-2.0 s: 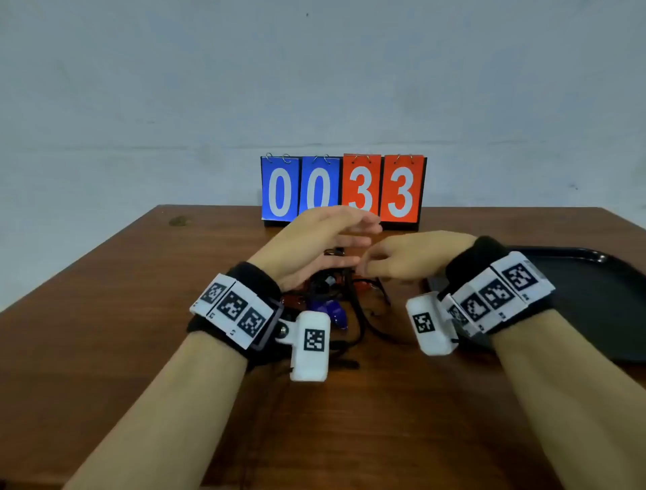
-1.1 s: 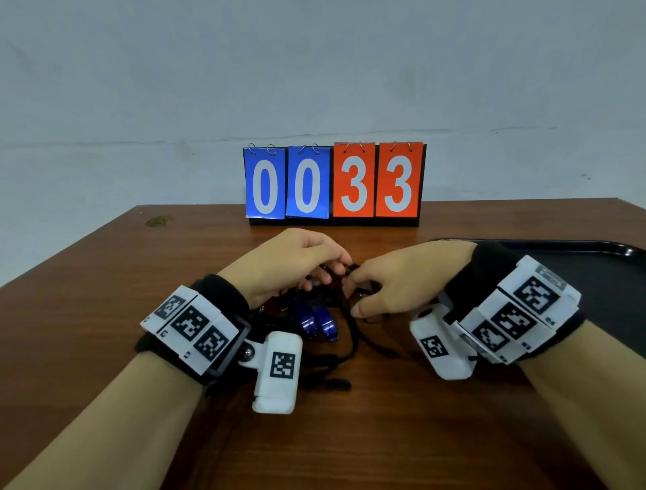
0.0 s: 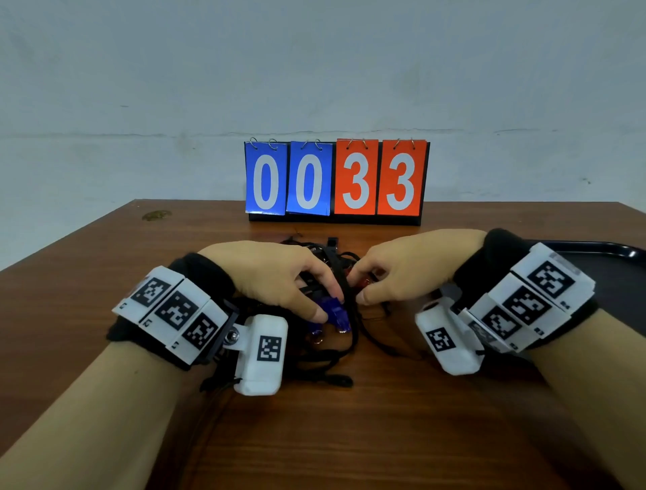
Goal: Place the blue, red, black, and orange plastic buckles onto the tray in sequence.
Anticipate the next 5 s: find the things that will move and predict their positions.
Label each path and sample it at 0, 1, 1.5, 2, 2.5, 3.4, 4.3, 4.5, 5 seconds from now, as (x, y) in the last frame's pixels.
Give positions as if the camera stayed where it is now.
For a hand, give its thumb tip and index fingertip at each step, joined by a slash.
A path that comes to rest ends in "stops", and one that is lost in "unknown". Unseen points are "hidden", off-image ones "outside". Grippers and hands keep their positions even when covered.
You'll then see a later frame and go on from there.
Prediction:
red plastic whistle: (363, 280) (460, 235) (458, 241) (462, 249) (461, 247) stops
blue plastic whistle: (336, 314) (358, 279) (360, 269) (362, 261) (362, 257) (479, 223) (477, 252) stops
blue plastic whistle: (314, 326) (314, 326) (314, 326) (314, 326) (314, 326) (314, 326) (322, 312) (327, 311) (339, 299)
left hand: (330, 319)/(352, 301) (353, 265)/(353, 267) (358, 257)/(356, 262) (368, 248)/(357, 253) (358, 232)/(347, 246) (339, 270)/(325, 297) (340, 274)/(331, 303) (344, 272)/(338, 301) (349, 257)/(348, 287)
right hand: (353, 297)/(341, 289) (455, 243)/(462, 260) (449, 249)/(449, 259) (442, 235)/(438, 231) (378, 249)/(357, 254) (466, 216)/(465, 227) (462, 234)/(462, 240) (459, 238)/(457, 239) (466, 240)/(479, 251)

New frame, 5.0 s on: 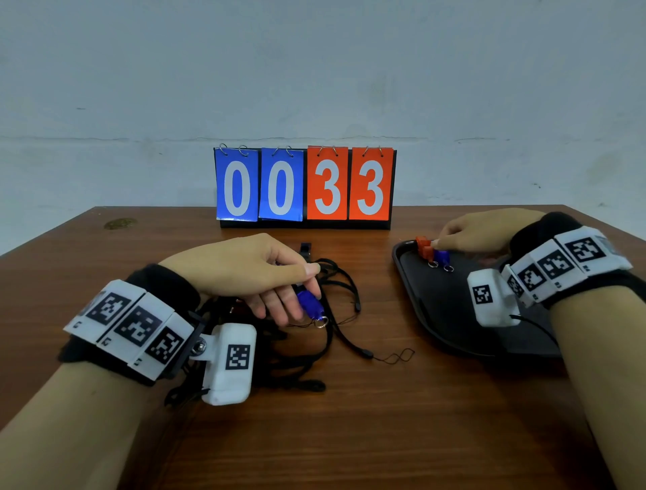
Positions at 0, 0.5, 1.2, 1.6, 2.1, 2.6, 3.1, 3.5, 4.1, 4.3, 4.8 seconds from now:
blue plastic whistle: (310, 305) (313, 305) (324, 277) (335, 267) (340, 264) (391, 240) (464, 243) (457, 249) (450, 250) stops
orange plastic whistle: hidden hidden (252, 299) (252, 299) (252, 299) (252, 299) (252, 299) (252, 299) (252, 299) (252, 299) (265, 291)
left hand: (320, 263)/(320, 292) (322, 263)/(323, 291) (318, 239)/(328, 263) (318, 238)/(335, 248) (320, 238)/(336, 246) (288, 255)/(279, 283) (285, 257)/(267, 278) (286, 263)/(276, 305) (291, 265)/(268, 293) (291, 266)/(274, 295) (275, 256)/(273, 282)
right hand: (431, 243)/(443, 254) (428, 245)/(450, 260) (381, 228)/(370, 250) (356, 241)/(334, 256) (356, 244)/(335, 258) (395, 228)/(382, 245) (449, 233)/(451, 247) (444, 240)/(456, 258) (447, 243)/(470, 260) (447, 241)/(467, 257) (424, 234)/(440, 243)

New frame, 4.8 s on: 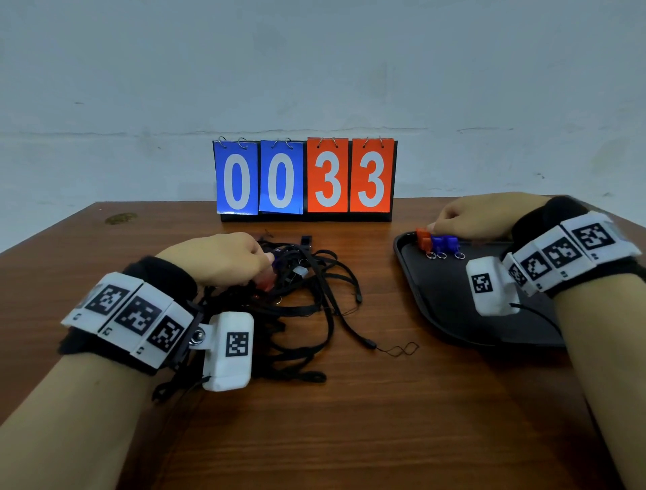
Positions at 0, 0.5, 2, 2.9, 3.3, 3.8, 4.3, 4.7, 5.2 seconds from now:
orange plastic whistle: (263, 284) (260, 280) (351, 250) (452, 205) (471, 233) (463, 238) stops
left hand: (274, 249)/(272, 275) (284, 243)/(279, 275) (319, 226)/(337, 233) (316, 249)/(327, 261) (312, 255)/(317, 273) (321, 262)/(310, 287) (322, 264)/(299, 298) (314, 254)/(315, 276) (306, 236)/(317, 248)
right hand: (424, 225)/(441, 235) (407, 232)/(417, 243) (371, 246)/(350, 253) (466, 202)/(444, 210) (472, 231)/(457, 231) (465, 242)/(457, 250) (462, 239)/(453, 241) (461, 239)/(453, 238) (443, 227)/(433, 223)

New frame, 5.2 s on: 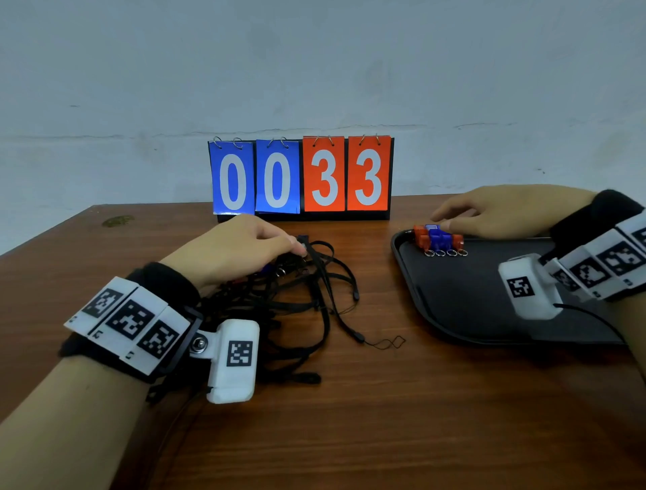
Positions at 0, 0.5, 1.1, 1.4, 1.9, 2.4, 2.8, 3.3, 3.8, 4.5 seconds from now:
black plastic whistle: (288, 261) (315, 257) (344, 260) (351, 263) (382, 258) (439, 221) (474, 229) (472, 238) stops
left hand: (299, 234)/(310, 247) (314, 237)/(333, 253) (312, 264)/(346, 247) (319, 253)/(344, 240) (285, 238)/(297, 245) (285, 245)/(284, 262) (284, 251)/(282, 270) (286, 257)/(272, 282) (284, 256)/(279, 280) (281, 247)/(271, 272)
right hand: (439, 224)/(429, 220) (388, 235)/(376, 245) (381, 277)/(340, 254) (377, 270)/(342, 259) (396, 252)/(374, 254) (447, 213)/(430, 221) (465, 224)/(461, 226) (462, 241)/(463, 247) (467, 234)/(468, 243) (475, 240)/(498, 255)

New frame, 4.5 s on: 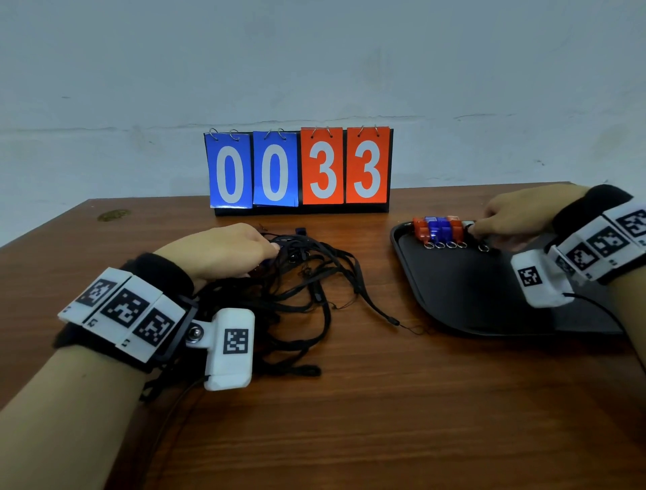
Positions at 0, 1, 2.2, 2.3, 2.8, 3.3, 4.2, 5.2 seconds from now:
blue plastic whistle: hidden (277, 237) (319, 255) (322, 254) (350, 239) (346, 226) (443, 227) (485, 234)
left hand: (279, 240)/(269, 265) (273, 230)/(278, 235) (315, 236)/(314, 248) (315, 238)/(317, 247) (321, 248)/(347, 241) (318, 241)/(346, 228) (267, 231)/(247, 247) (284, 269)/(262, 281)
right hand: (474, 232)/(497, 247) (473, 234)/(491, 247) (396, 227)/(385, 238) (395, 228)/(379, 237) (392, 233)/(365, 234) (391, 233)/(351, 214) (446, 213)/(436, 219) (476, 228)/(472, 231)

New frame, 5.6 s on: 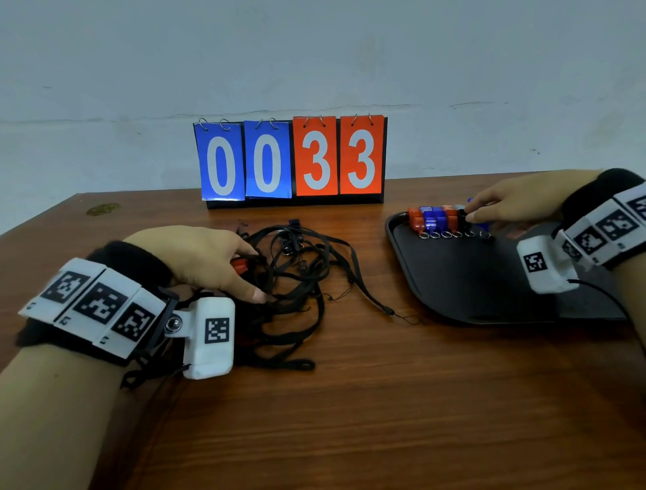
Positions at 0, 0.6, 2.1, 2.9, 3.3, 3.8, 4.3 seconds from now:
orange-red plastic whistle: (239, 266) (245, 266) (269, 240) (307, 222) (334, 226) (344, 220) (359, 219)
left hand: (271, 297)/(267, 273) (275, 288)/(270, 272) (269, 217)/(290, 228) (295, 174)/(320, 203) (317, 188)/(344, 196) (318, 191)/(345, 191) (291, 185)/(311, 199)
right hand: (466, 217)/(464, 221) (468, 220)/(470, 225) (485, 217)/(497, 230) (432, 199)/(428, 203) (405, 212)/(362, 213) (379, 214)/(342, 209) (388, 203)/(353, 213)

